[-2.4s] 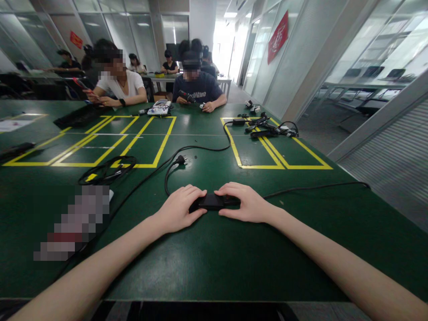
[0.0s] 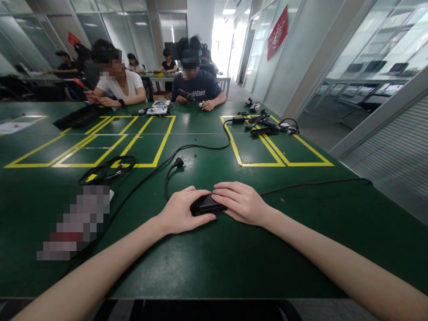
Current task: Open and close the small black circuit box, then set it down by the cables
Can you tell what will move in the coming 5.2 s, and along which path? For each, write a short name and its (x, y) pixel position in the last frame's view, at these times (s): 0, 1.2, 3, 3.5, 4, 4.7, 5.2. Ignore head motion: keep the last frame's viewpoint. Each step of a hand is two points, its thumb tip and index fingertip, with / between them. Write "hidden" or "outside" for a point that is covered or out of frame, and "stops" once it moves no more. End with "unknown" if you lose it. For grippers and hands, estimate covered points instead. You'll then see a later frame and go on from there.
small black circuit box with power cord: (209, 206) (210, 199) (297, 158) stops
black plastic box lid: (209, 202) (211, 195) (297, 155) hidden hidden hidden hidden
left hand: (214, 213)/(212, 196) (208, 200)/(209, 189) (206, 210)/(210, 211) stops
right hand: (219, 208)/(209, 201) (221, 206)/(208, 194) (292, 161)/(298, 153) unknown

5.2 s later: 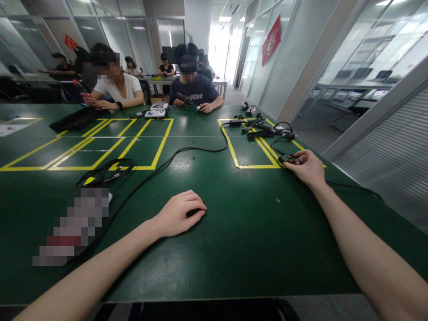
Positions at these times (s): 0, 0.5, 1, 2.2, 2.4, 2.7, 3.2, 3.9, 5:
small black circuit box with power cord: (291, 160) (292, 162) (242, 175) (212, 208) (211, 208) (210, 206) (208, 202) (211, 214) (212, 207)
left hand: (204, 211)/(208, 214) (204, 211)/(208, 214) (204, 210)/(210, 209) (203, 205)/(206, 200) (200, 206)/(203, 202) (200, 204)/(203, 203) (199, 201)/(203, 197) (194, 213)/(198, 215) (201, 214)/(202, 211)
right hand: (284, 163)/(292, 158) (288, 163)/(293, 160) (238, 179)/(237, 171) (215, 218)/(206, 201) (218, 217)/(207, 203) (217, 213)/(209, 202) (215, 206)/(210, 195) (227, 211)/(227, 215) (225, 204)/(223, 209)

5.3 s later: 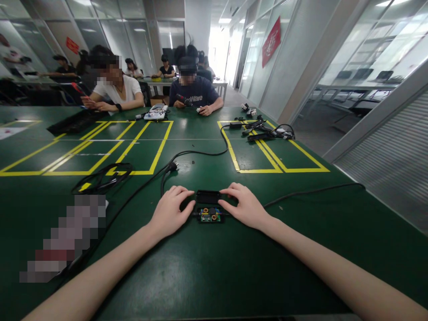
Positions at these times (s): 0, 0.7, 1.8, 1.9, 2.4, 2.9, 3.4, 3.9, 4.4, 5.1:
black plastic box lid: (208, 197) (210, 203) (211, 205) (211, 208) (212, 213) (212, 212) (212, 216) (211, 219) stops
left hand: (193, 201)/(195, 196) (197, 206)/(198, 208) (196, 205)/(198, 208) (196, 205)/(198, 206) (201, 211)/(201, 207) (205, 221)/(207, 207) (204, 222)/(209, 213) (210, 228)/(204, 221) (212, 230)/(206, 221) (214, 230)/(201, 223)
right hand: (220, 200)/(220, 196) (218, 206)/(218, 200) (219, 208)/(219, 203) (222, 204)/(219, 203) (223, 202)/(220, 207) (221, 228)/(210, 211) (214, 229)/(207, 212) (212, 231)/(209, 216) (211, 230)/(209, 217) (213, 229)/(207, 213)

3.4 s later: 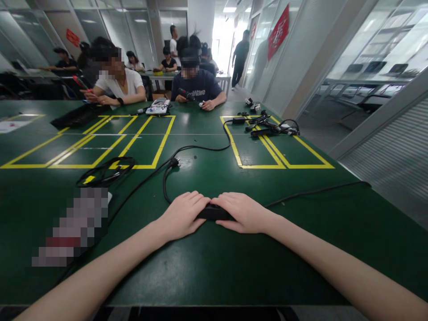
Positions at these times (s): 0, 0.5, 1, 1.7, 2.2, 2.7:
left hand: (206, 216)/(210, 207) (211, 221)/(205, 214) (214, 223)/(207, 215) (215, 223)/(202, 216) (216, 223)/(213, 204) (202, 216)/(209, 207)
right hand: (215, 223)/(209, 206) (213, 224)/(210, 210) (213, 224)/(210, 210) (215, 222)/(209, 207) (217, 214)/(212, 205) (216, 209)/(217, 205)

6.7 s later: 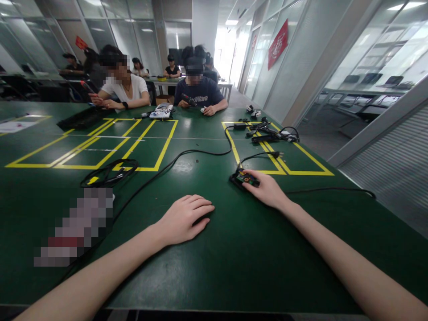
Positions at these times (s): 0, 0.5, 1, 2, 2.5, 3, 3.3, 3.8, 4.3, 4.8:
small black circuit box with power cord: (245, 179) (217, 214) (214, 213) (212, 205) (212, 202) (214, 205) (214, 215) (214, 211) stops
left hand: (209, 219)/(215, 212) (210, 224)/(218, 201) (208, 216)/(215, 202) (202, 205)/(207, 199) (202, 200)/(203, 201) (200, 204)/(203, 206) (197, 214)/(198, 216) (197, 211)/(198, 213) (196, 212)/(200, 214) (199, 208)/(203, 210)
right hand: (244, 184)/(241, 173) (220, 220)/(213, 209) (219, 222)/(211, 207) (216, 210)/(213, 199) (219, 224)/(217, 216) (228, 204)/(228, 203) (229, 212)/(226, 210) (227, 211)/(225, 210) (226, 208)/(227, 213) (225, 206)/(225, 210)

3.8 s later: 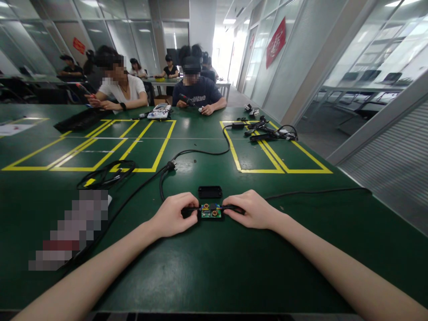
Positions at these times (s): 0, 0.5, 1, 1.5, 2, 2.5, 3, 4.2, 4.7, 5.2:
black plastic box lid: (210, 192) (210, 192) (210, 192) (210, 192) (207, 196) (213, 196) (213, 196) (214, 207) stops
left hand: (194, 211)/(196, 213) (194, 213)/(198, 214) (196, 209)/(200, 210) (196, 211)/(201, 214) (194, 200)/(198, 196) (196, 201)/(202, 201) (197, 200)/(201, 200) (203, 210)/(203, 201) (205, 219)/(209, 206) (208, 217)/(209, 204)
right hand: (225, 211)/(223, 210) (223, 208)/(225, 213) (223, 206)/(223, 210) (225, 200)/(220, 199) (219, 198)/(215, 190) (220, 200)/(218, 190) (221, 201)/(219, 192) (223, 202)/(220, 208) (223, 208)/(219, 209) (217, 218)/(209, 204)

